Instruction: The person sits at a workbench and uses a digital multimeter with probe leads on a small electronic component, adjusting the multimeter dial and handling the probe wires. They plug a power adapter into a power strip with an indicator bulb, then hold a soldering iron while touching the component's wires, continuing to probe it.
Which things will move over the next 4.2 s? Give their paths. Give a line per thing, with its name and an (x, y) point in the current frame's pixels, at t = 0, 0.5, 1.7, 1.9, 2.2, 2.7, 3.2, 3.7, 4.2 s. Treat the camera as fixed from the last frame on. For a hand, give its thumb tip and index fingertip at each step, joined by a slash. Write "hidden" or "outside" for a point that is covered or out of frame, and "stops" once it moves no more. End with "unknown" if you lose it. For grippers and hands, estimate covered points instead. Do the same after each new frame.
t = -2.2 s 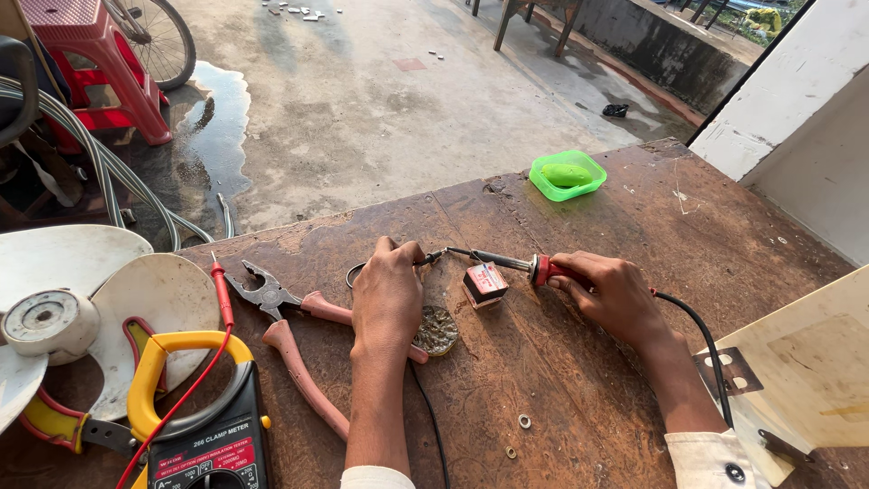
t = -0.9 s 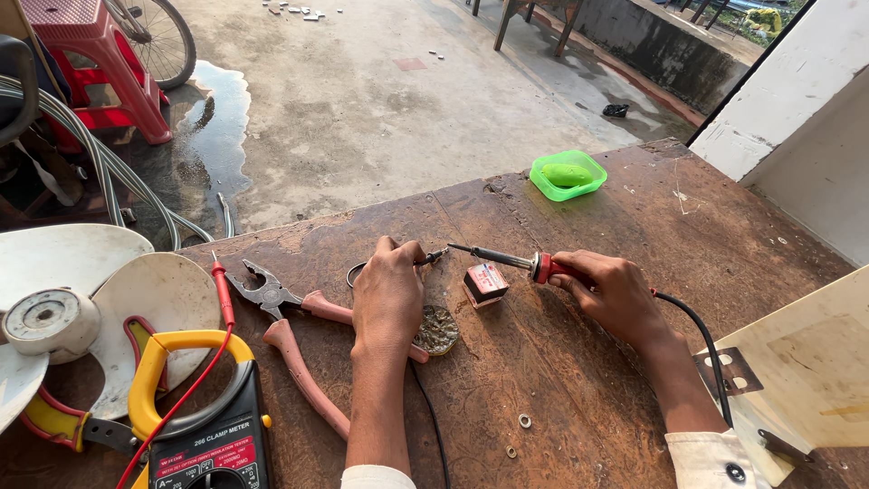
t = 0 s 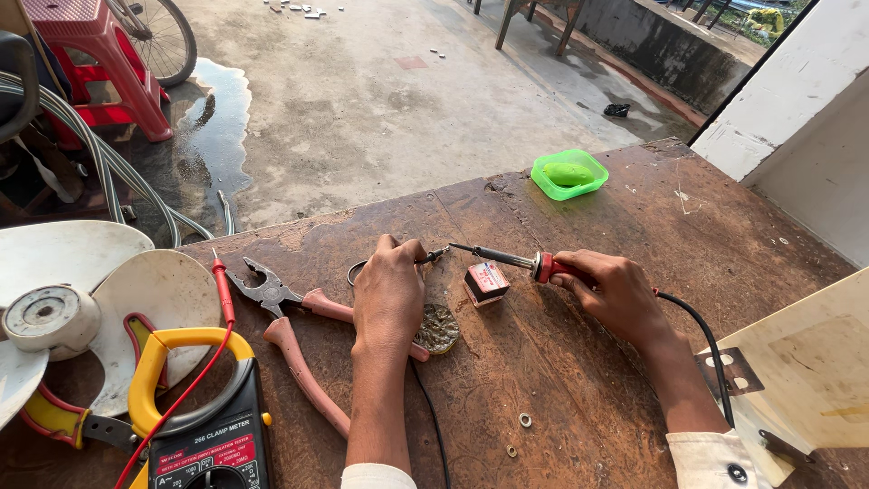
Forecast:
red-handled soldering iron: (545, 266) (546, 265) (547, 253) (546, 253) (545, 252) (545, 252) (544, 252) (546, 253) (537, 248)
right hand: (558, 278)/(553, 256) (559, 279)/(556, 254) (556, 269)/(562, 248) (556, 268)/(563, 246) (554, 266)/(561, 247) (556, 266)/(562, 244) (558, 268)/(562, 244) (556, 267)/(563, 246) (543, 260)/(554, 245)

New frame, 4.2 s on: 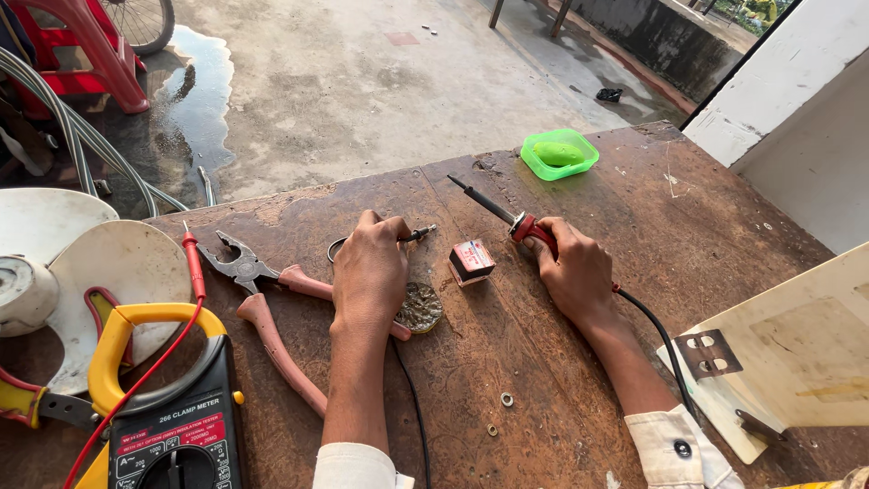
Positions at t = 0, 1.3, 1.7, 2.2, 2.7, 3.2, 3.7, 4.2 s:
black multimeter probe: (411, 236) (406, 223) (402, 211) (396, 204) (398, 208) (395, 206) (394, 201) (394, 210)
left hand: (397, 246)/(405, 232) (392, 231)/(391, 229) (380, 231)/(388, 233) (374, 228)/(386, 208) (386, 215)/(387, 209) (391, 210)/(385, 205) (374, 223)/(389, 215) (381, 226)/(388, 231)

